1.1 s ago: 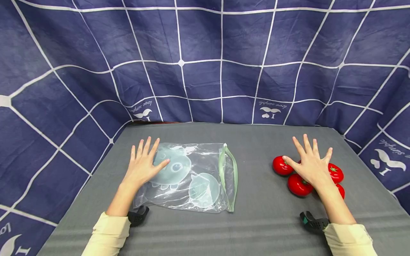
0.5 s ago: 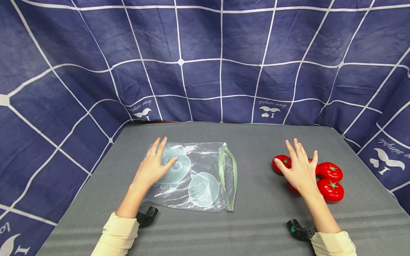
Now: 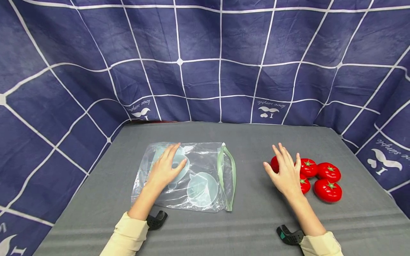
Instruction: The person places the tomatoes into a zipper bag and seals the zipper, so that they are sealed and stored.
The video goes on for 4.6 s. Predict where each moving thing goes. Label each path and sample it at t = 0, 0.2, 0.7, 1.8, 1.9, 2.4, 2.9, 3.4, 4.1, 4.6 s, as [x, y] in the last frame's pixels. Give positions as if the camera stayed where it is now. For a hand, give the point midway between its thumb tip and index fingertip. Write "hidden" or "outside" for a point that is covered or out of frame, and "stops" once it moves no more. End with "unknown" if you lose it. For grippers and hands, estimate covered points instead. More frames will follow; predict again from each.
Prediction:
left hand: [180, 152] [186, 153] [202, 156] [225, 171] [224, 173] [222, 174] [221, 179] [220, 179] [223, 172] [222, 166]
right hand: [269, 156] [265, 156] [251, 161] [229, 172] [228, 173] [226, 178] [227, 181] [228, 179] [230, 173] [227, 170]

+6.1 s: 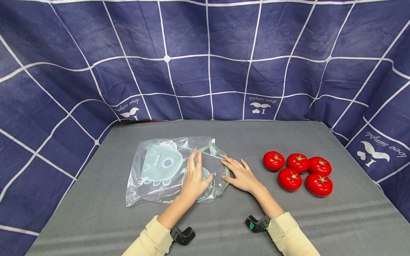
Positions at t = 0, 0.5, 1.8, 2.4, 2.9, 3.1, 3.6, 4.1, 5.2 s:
left hand: [204, 165] [207, 169] [199, 174] [207, 171] [210, 174] stops

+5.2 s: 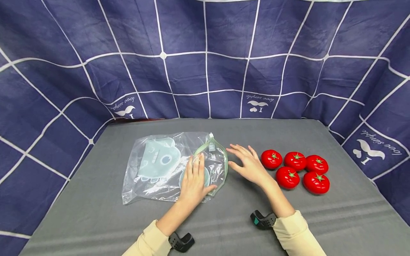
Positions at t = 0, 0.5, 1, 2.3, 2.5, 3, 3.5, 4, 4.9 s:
red tomato: [316, 183] [316, 183] [316, 183] [316, 183] [315, 183] [315, 183] [315, 183] [316, 176] [283, 174]
right hand: [226, 158] [238, 158] [261, 166] [320, 177] [316, 178] [313, 181] [314, 181] [315, 174] [278, 174]

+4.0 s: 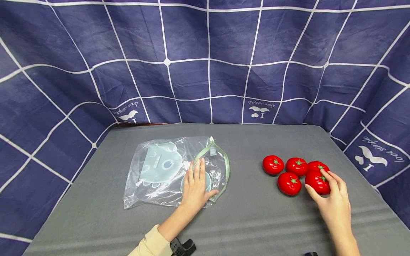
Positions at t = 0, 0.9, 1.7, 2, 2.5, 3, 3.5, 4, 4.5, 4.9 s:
red tomato: [318, 181] [284, 179] [263, 165] [260, 163] [256, 163] [253, 164] [251, 163] [248, 160] stops
right hand: [317, 180] [280, 179] [257, 167] [254, 165] [250, 165] [247, 165] [244, 164] [242, 161] stops

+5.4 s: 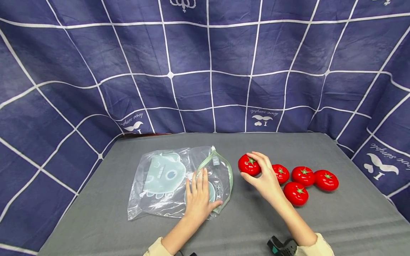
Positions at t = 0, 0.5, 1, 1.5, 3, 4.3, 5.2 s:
red tomato: [250, 165] [246, 165] [243, 168] [238, 171] [225, 171] [218, 173] [217, 174]
right hand: [244, 165] [240, 165] [236, 169] [231, 172] [219, 170] [212, 173] [213, 172]

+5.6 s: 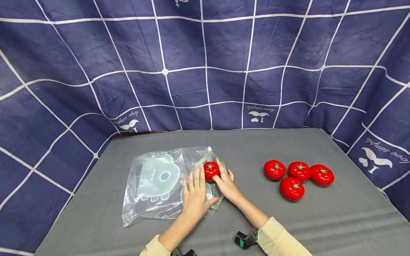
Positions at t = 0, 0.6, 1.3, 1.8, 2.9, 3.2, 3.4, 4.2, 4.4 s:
red tomato: [211, 171] [206, 171] [203, 174] stops
right hand: [213, 169] [207, 171] [206, 173] [216, 166] [269, 176] [286, 182] [293, 184] [294, 188] [292, 188]

